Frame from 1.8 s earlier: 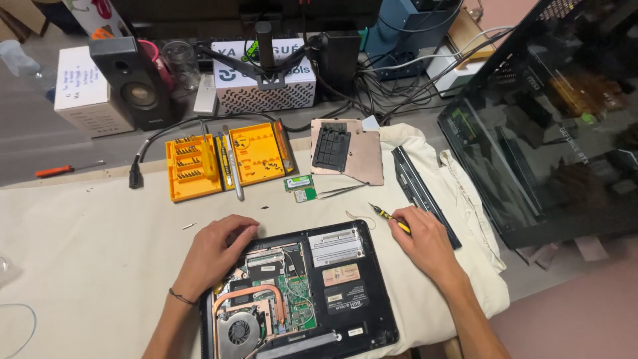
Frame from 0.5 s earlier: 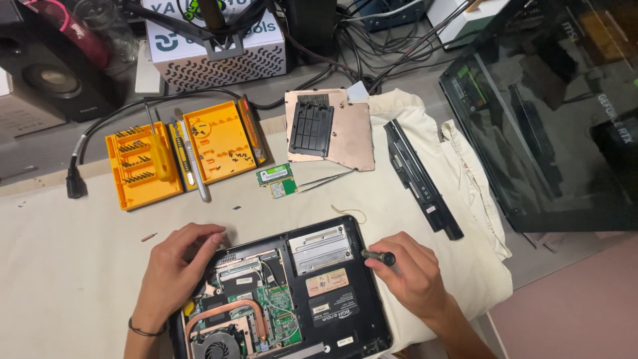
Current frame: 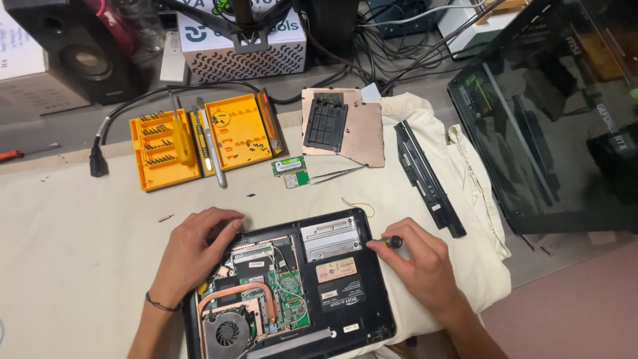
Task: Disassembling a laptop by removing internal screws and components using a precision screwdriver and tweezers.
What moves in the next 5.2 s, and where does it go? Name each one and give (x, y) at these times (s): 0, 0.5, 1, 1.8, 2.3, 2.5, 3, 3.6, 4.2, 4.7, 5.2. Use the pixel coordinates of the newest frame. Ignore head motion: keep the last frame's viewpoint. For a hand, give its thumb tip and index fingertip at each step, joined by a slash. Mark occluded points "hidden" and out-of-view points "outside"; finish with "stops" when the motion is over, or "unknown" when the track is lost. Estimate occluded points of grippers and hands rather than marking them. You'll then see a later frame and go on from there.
right hand: (371, 247)/(386, 241) (388, 247)/(376, 224) (373, 249)/(389, 237) (382, 242)/(392, 241) (384, 248)/(392, 244) (384, 244)/(396, 242) (393, 244)/(379, 232) (382, 248)/(379, 231) (392, 246)/(378, 231) (383, 245)/(382, 228) (382, 244)/(379, 230)

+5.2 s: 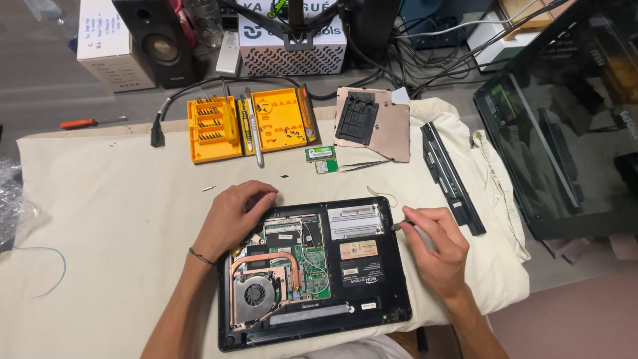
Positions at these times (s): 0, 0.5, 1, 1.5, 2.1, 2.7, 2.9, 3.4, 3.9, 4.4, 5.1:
black and yellow precision screwdriver: (405, 223) (404, 219) (410, 221) (409, 219) (404, 222) (407, 217) (408, 217) (411, 220) (412, 217) (419, 217) (410, 215)
left hand: (275, 195)/(278, 190) (274, 195)/(277, 195) (276, 195)/(279, 190) (276, 196)/(278, 190) (274, 191)/(277, 187) (272, 189)/(276, 186) (272, 189)/(276, 187) (273, 190)/(276, 188) (266, 187)/(270, 182) stops
right hand: (407, 223)/(406, 208) (413, 219)/(404, 200) (410, 219)/(406, 199) (419, 215)/(425, 210) (404, 213)/(408, 210) (403, 223)/(411, 209) (408, 220)/(417, 209) (411, 227)/(427, 217) (407, 219)/(426, 213) (415, 220)/(437, 209) (405, 220)/(423, 212)

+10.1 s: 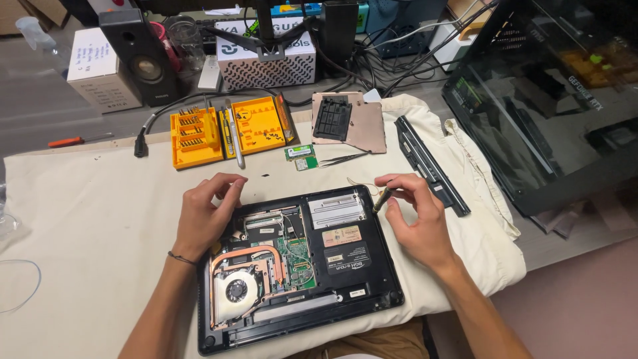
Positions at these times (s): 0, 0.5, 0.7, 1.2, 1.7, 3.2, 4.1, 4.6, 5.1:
black and yellow precision screwdriver: (383, 198) (384, 196) (381, 198) (385, 198) (385, 198) (386, 197) (387, 197) (387, 197) (396, 192)
right hand: (387, 198)/(389, 187) (382, 197)/(394, 185) (382, 202)/(388, 188) (374, 208)/(392, 189) (381, 201)/(397, 188) (382, 202)/(395, 188) (379, 204)/(370, 177) (379, 204)/(374, 188) (388, 192)/(395, 178)

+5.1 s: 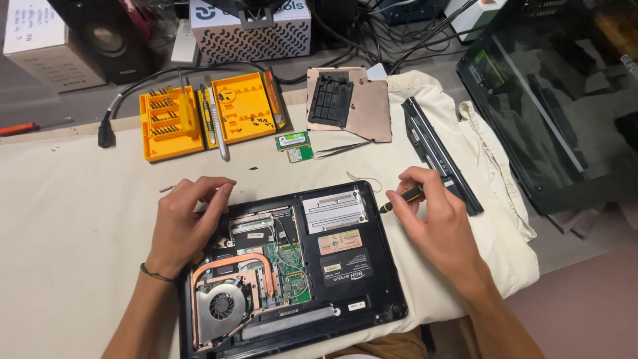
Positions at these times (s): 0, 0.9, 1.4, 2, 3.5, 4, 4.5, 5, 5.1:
black and yellow precision screwdriver: (404, 197) (404, 179) (401, 180) stops
metal tweezers: (342, 149) (342, 149) (334, 150) (400, 169) (400, 217) stops
right hand: (394, 195)/(403, 180) (399, 178)/(418, 184) (354, 158)/(343, 148) (411, 177)/(397, 163) (396, 219)/(394, 219) (399, 220)/(398, 219) (397, 220)/(399, 221) (399, 221)/(401, 221) (398, 221)/(404, 225)

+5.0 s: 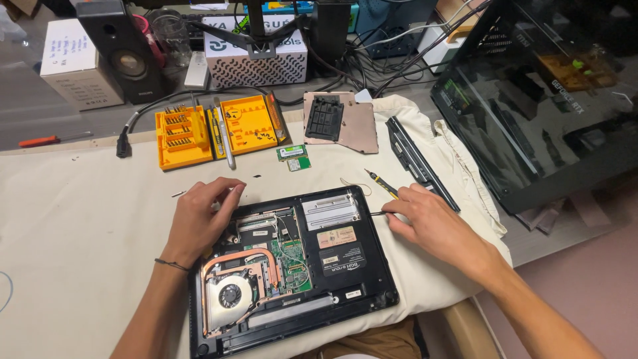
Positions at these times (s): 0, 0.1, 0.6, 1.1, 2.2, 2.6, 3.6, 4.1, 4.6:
metal tweezers: (389, 213) (389, 213) (389, 212) (387, 213) (393, 205) (405, 204) (401, 222) (401, 228) (401, 228)
left hand: (239, 191)/(243, 186) (239, 190)/(243, 186) (239, 191)/(243, 187) (239, 190)/(242, 186) (238, 191)/(241, 187) (233, 194)/(238, 190) (234, 196)/(238, 198) stops
right hand: (387, 217)/(390, 218) (386, 217)/(392, 221) (387, 215)/(393, 219) (387, 218)/(388, 221) (398, 212)/(389, 205) (401, 210)/(401, 203) (389, 226)/(386, 219) (390, 233)/(386, 223) (390, 231)/(386, 222)

